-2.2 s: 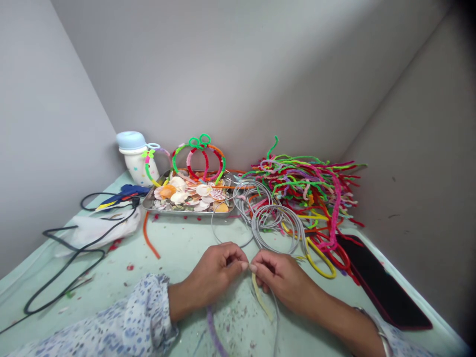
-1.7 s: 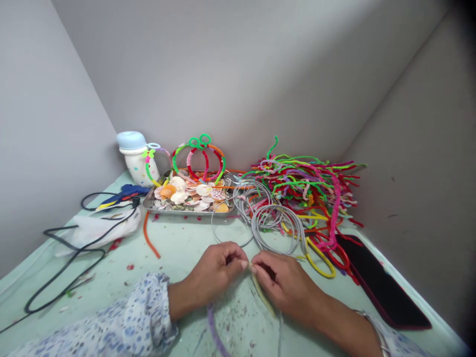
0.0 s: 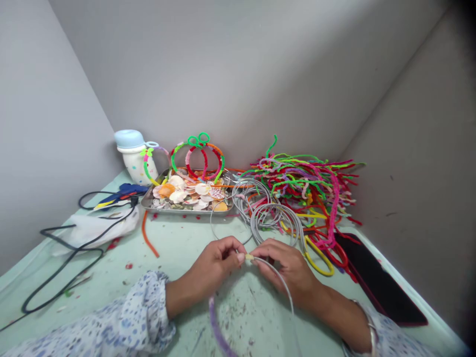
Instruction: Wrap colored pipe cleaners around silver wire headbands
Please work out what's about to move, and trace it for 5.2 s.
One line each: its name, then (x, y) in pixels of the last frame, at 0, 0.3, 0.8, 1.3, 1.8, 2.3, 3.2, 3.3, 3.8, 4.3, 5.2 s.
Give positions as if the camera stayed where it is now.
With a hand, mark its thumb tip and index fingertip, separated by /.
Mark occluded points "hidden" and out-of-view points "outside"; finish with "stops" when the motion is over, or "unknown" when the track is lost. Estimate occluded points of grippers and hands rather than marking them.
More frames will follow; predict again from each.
pale yellow pipe cleaner: (251, 260) (250, 263) (250, 268) (253, 247) (257, 238) (259, 242) (263, 263) (263, 264) (262, 272) (256, 280) (260, 288)
left hand: (247, 255)/(245, 259) (249, 259)/(246, 264) (250, 265)/(246, 269) (244, 250)/(243, 253) (239, 249)/(242, 252) (243, 254)/(245, 257) (242, 254)/(243, 260) (242, 255)/(244, 260) (241, 255)/(244, 260) (242, 257)/(244, 263) (245, 263)/(249, 269)
right hand: (257, 261)/(250, 259) (260, 265)/(251, 264) (265, 275)/(250, 269) (269, 247)/(256, 235) (258, 249)/(251, 255) (253, 255)/(250, 259) (255, 264)/(248, 261) (255, 264)/(248, 261) (257, 264)/(246, 262) (258, 267)/(246, 270) (252, 263)/(255, 267)

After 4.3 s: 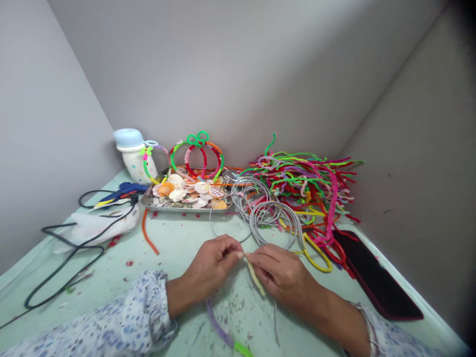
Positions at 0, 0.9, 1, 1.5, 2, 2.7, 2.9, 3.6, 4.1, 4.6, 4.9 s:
silver wire headband with purple and green wrapping: (242, 256) (246, 259) (246, 259) (245, 259) (244, 258) (245, 255) (241, 247) (243, 249) (245, 254) (245, 262) (244, 266)
pale yellow pipe cleaner: (254, 276) (258, 283) (258, 283) (255, 277) (249, 263) (252, 257) (250, 248) (248, 251) (249, 256) (249, 264) (248, 268)
left hand: (241, 253)/(243, 259) (244, 259)/(248, 265) (243, 259)/(247, 264) (244, 259)/(246, 261) (245, 259)/(247, 259) (246, 256)/(247, 255) (241, 247)/(243, 250) (244, 249)/(245, 252) (247, 253)/(246, 258) (247, 261)/(244, 266) (246, 265)/(244, 269)
right hand: (256, 264)/(245, 266) (251, 259)/(253, 263) (250, 260)/(253, 262) (252, 260)/(249, 265) (255, 263)/(252, 266) (256, 260)/(251, 258) (261, 238)/(255, 243) (252, 255)/(249, 251) (257, 257)/(250, 255) (262, 265)/(251, 263) (263, 270)/(250, 267)

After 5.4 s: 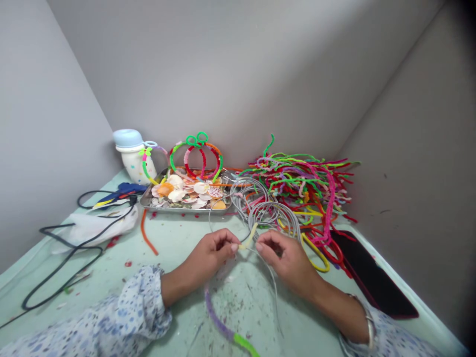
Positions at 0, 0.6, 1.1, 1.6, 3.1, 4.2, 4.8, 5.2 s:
silver wire headband with purple and green wrapping: (240, 247) (241, 251) (241, 252) (241, 253) (242, 254) (244, 262) stops
pale yellow pipe cleaner: (251, 238) (252, 238) (252, 243) (247, 253) (246, 264) (249, 275) stops
left hand: (241, 246)/(239, 250) (242, 250)/(241, 253) (241, 250)/(241, 254) (241, 253)/(240, 257) (243, 253)/(240, 258) (244, 260)/(244, 266) stops
right hand: (260, 244)/(259, 249) (251, 257)/(249, 257) (251, 257)/(250, 259) (255, 258)/(251, 262) (252, 252)/(249, 260) (252, 262)/(250, 268) (254, 265)/(253, 268) (254, 261)/(254, 269)

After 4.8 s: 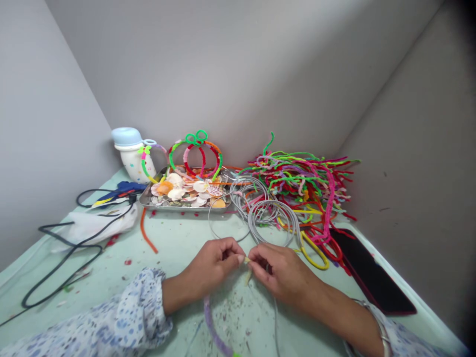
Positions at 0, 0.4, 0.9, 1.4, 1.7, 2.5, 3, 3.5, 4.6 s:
silver wire headband with purple and green wrapping: (244, 259) (244, 260) (240, 242) (242, 248) (243, 251) (242, 255) (239, 243) (240, 249) (240, 252)
pale yellow pipe cleaner: (248, 272) (249, 272) (246, 253) (246, 250) (247, 253) (246, 256) (246, 237) (247, 241) (245, 244)
left hand: (244, 257)/(244, 262) (245, 257)/(244, 263) (239, 242)/(239, 247) (244, 248)/(242, 254) (245, 251)/(243, 256) (244, 255)/(247, 261) (238, 243)/(242, 246) (242, 251)/(240, 254) (238, 253)/(238, 256)
right hand: (253, 263)/(252, 266) (254, 259)/(254, 267) (250, 253)/(246, 246) (254, 253)/(247, 251) (260, 258)/(249, 256) (260, 259)/(249, 256) (255, 237)/(254, 253) (248, 249)/(247, 257) (245, 254)/(245, 255)

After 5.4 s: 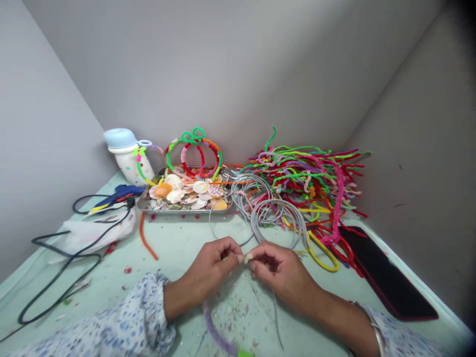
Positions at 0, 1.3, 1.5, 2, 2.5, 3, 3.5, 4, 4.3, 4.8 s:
pale yellow pipe cleaner: (248, 258) (247, 268) (247, 271) (247, 273) (248, 264) (249, 262) (247, 254) stops
right hand: (253, 264)/(247, 263) (252, 255)/(247, 259) (249, 257)/(249, 265) (251, 263)/(249, 270) (256, 263)/(251, 266) (257, 255)/(254, 264) (250, 264)/(249, 253) (256, 259)/(250, 258) (258, 260)/(249, 260) (261, 262)/(253, 260)

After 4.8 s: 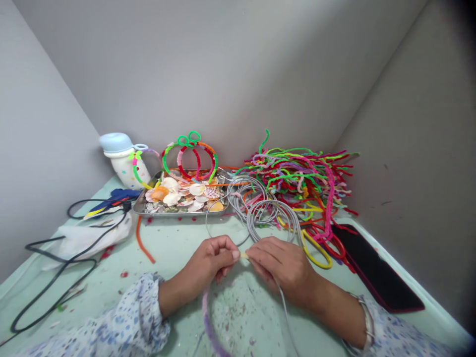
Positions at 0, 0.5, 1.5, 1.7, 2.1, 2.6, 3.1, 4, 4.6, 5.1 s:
pale yellow pipe cleaner: (244, 256) (243, 249) (246, 250) (247, 248) (246, 248) (246, 254) (246, 261) (252, 272) (245, 264) (247, 255)
right hand: (256, 260)/(248, 259) (253, 246)/(249, 258) (249, 253)/(248, 262) (250, 253)/(249, 260) (250, 258)/(248, 257) (254, 258)/(246, 259) (260, 267)/(245, 264) (246, 263)/(250, 270) (257, 269)/(252, 277) (252, 252)/(247, 247)

